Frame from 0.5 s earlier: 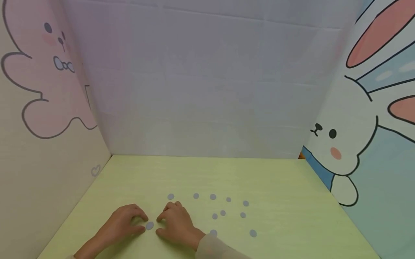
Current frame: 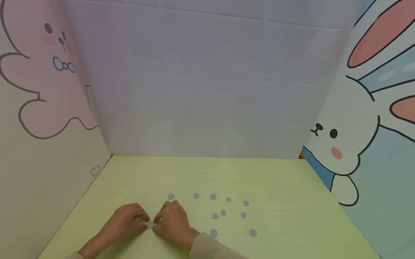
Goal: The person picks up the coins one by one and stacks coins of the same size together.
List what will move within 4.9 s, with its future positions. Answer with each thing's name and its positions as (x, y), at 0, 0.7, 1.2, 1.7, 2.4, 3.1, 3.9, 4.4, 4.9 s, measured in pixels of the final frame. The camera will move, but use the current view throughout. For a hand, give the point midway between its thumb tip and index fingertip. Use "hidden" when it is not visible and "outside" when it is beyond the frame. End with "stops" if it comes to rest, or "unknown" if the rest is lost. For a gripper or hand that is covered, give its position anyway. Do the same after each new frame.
silver coin: (150, 225) (151, 219) (151, 217) (152, 215) (151, 214) (152, 214) (152, 214) (151, 215) hidden
silver coin: (171, 196) (171, 196) (171, 196) (171, 196) (171, 195) (170, 198) (161, 210) (155, 213) (152, 214)
left hand: (147, 225) (148, 220) (149, 218) stops
right hand: (152, 226) (152, 219) (154, 216) (169, 196) (169, 197) (169, 198) (160, 210) (154, 213) (152, 214)

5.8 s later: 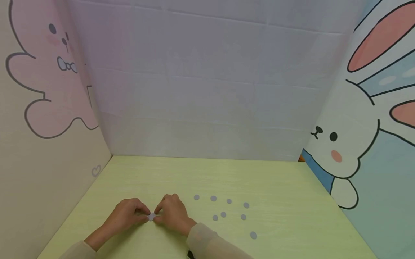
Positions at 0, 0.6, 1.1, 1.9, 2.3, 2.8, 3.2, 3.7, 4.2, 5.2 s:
silver coin: (183, 231) (183, 231) (183, 231) (183, 231) (183, 231) (183, 231) (183, 231) (183, 230) (179, 222) (172, 220)
right hand: (153, 216) (152, 217) (152, 217) (165, 212) (179, 220) (184, 231) (183, 232) (181, 230) (178, 222) (171, 220)

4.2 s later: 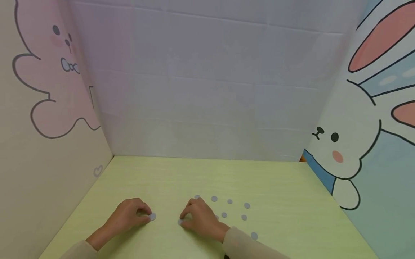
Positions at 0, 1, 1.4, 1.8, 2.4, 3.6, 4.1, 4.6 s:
left hand: (150, 218) (151, 221) (155, 215) (166, 217) (171, 218) stops
right hand: (179, 222) (172, 220) (172, 217) (174, 217) (174, 217) (196, 197) stops

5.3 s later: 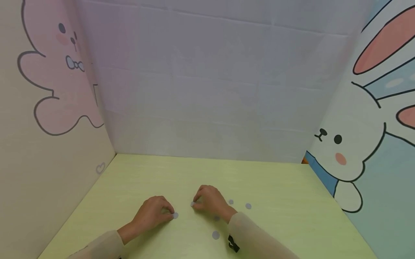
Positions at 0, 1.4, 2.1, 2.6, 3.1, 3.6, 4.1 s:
silver coin: (193, 204) (176, 215) stops
right hand: (192, 204) (176, 214) (178, 215) (176, 215) (176, 215) (179, 212) (202, 196)

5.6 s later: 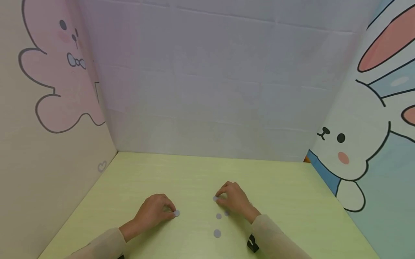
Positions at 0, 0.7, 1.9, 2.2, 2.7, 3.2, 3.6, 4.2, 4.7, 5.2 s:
silver coin: (216, 199) (208, 206) (197, 214) stops
left hand: (175, 214) (175, 214) (175, 215) (175, 215) (180, 210) (191, 213) (193, 215) stops
right hand: (215, 199) (207, 206) (196, 214) (196, 214) (196, 214) (196, 213) (197, 213) (197, 213) (208, 212) (219, 229)

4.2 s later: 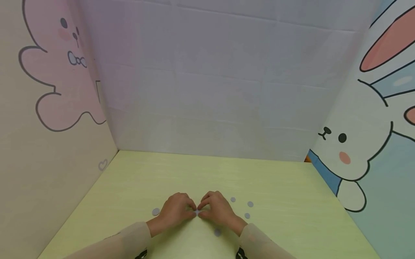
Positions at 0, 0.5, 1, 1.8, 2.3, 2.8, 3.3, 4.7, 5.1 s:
silver coin: (218, 232) (218, 232) (218, 232) (218, 233) (217, 233) (211, 220) (202, 212) (198, 213) (198, 213)
right hand: (197, 212) (208, 211) (220, 228) (216, 234) (216, 234) (210, 220) (203, 211) (198, 212) (198, 213)

